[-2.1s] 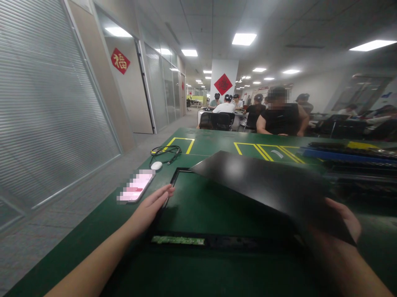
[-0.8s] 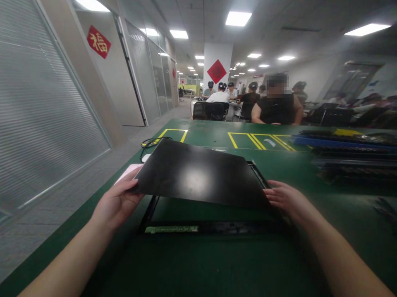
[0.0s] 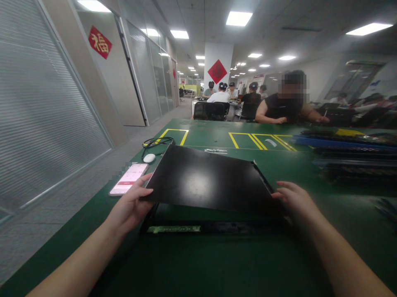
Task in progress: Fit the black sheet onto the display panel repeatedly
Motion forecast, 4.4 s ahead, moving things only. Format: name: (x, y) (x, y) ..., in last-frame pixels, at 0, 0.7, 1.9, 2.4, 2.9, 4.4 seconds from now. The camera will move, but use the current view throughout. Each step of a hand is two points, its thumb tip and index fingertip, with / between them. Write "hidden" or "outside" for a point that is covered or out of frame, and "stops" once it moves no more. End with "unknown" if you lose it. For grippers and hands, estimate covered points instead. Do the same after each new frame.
left hand: (155, 191)/(155, 174) (159, 193)/(158, 177) (159, 186)/(159, 183) (159, 187)/(158, 184) (159, 188)/(160, 183) (165, 190)/(165, 181)
right hand: (277, 189)/(275, 183) (279, 189)/(277, 185) (276, 193)/(273, 191) (277, 191)/(273, 188) (271, 195)/(266, 192) (272, 195)/(267, 193)

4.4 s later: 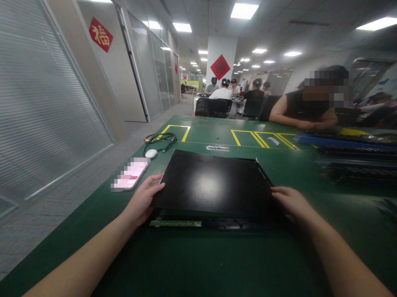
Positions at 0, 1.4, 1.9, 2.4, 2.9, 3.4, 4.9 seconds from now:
left hand: (167, 186)/(167, 177) (168, 194)/(166, 188) (167, 192)/(166, 187) (169, 194)/(168, 186) (166, 212)/(172, 193) (161, 215)/(172, 192) (163, 214)/(174, 199)

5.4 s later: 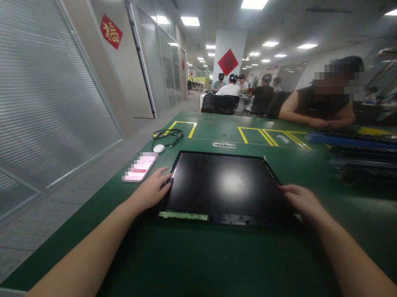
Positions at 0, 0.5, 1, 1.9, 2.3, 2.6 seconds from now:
left hand: (171, 183)/(173, 176) (169, 181)/(175, 176) (169, 181)/(174, 175) (168, 173)/(169, 169) (172, 177)/(168, 167) (176, 175)/(167, 164)

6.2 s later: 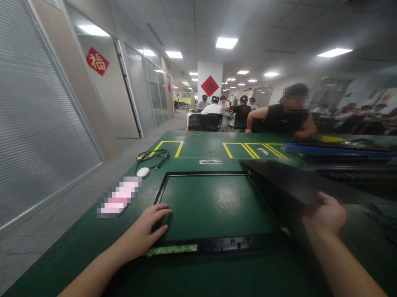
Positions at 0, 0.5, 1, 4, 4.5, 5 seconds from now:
black glossy sheet: (298, 184) (298, 185) (293, 184) (201, 196) (209, 179) (212, 189)
left hand: (166, 225)/(174, 213) (166, 225)/(174, 213) (166, 225)/(174, 213) (129, 198)/(139, 182) (143, 195)/(148, 185) (157, 200)/(159, 190)
right hand: (315, 194)/(321, 193) (307, 196)/(316, 196) (300, 200)/(308, 199) (264, 202)/(256, 192) (267, 195)/(266, 177) (264, 196)/(265, 184)

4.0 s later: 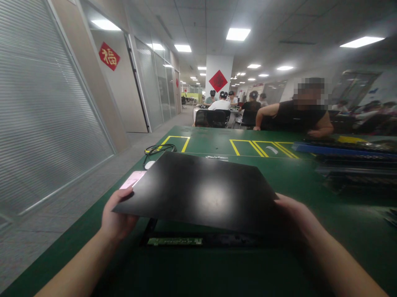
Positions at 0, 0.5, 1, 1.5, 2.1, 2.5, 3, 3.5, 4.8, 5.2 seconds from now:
black glossy sheet: (208, 191) (216, 175) (218, 186) (221, 191) stops
left hand: (139, 188)/(148, 174) (151, 187)/(156, 177) (164, 192)/(167, 183) (171, 207)/(171, 186) (171, 209)/(169, 190) (171, 210)/(170, 190) stops
right hand: (272, 201)/(264, 191) (276, 195)/(276, 177) (273, 196)/(274, 183) (272, 199)/(272, 187) (272, 199)/(272, 189) stops

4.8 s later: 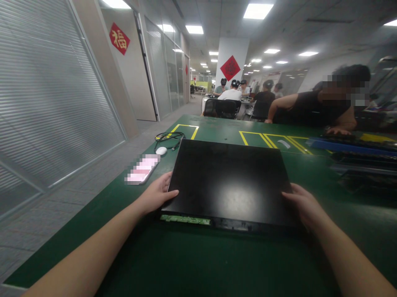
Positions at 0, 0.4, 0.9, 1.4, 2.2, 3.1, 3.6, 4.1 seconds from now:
left hand: (181, 192)/(181, 173) (181, 193)/(182, 173) (181, 193)/(181, 172) (181, 193)/(182, 172) (181, 191)/(181, 170) (179, 192)/(178, 177) (180, 194)/(177, 180) (180, 194)/(178, 181)

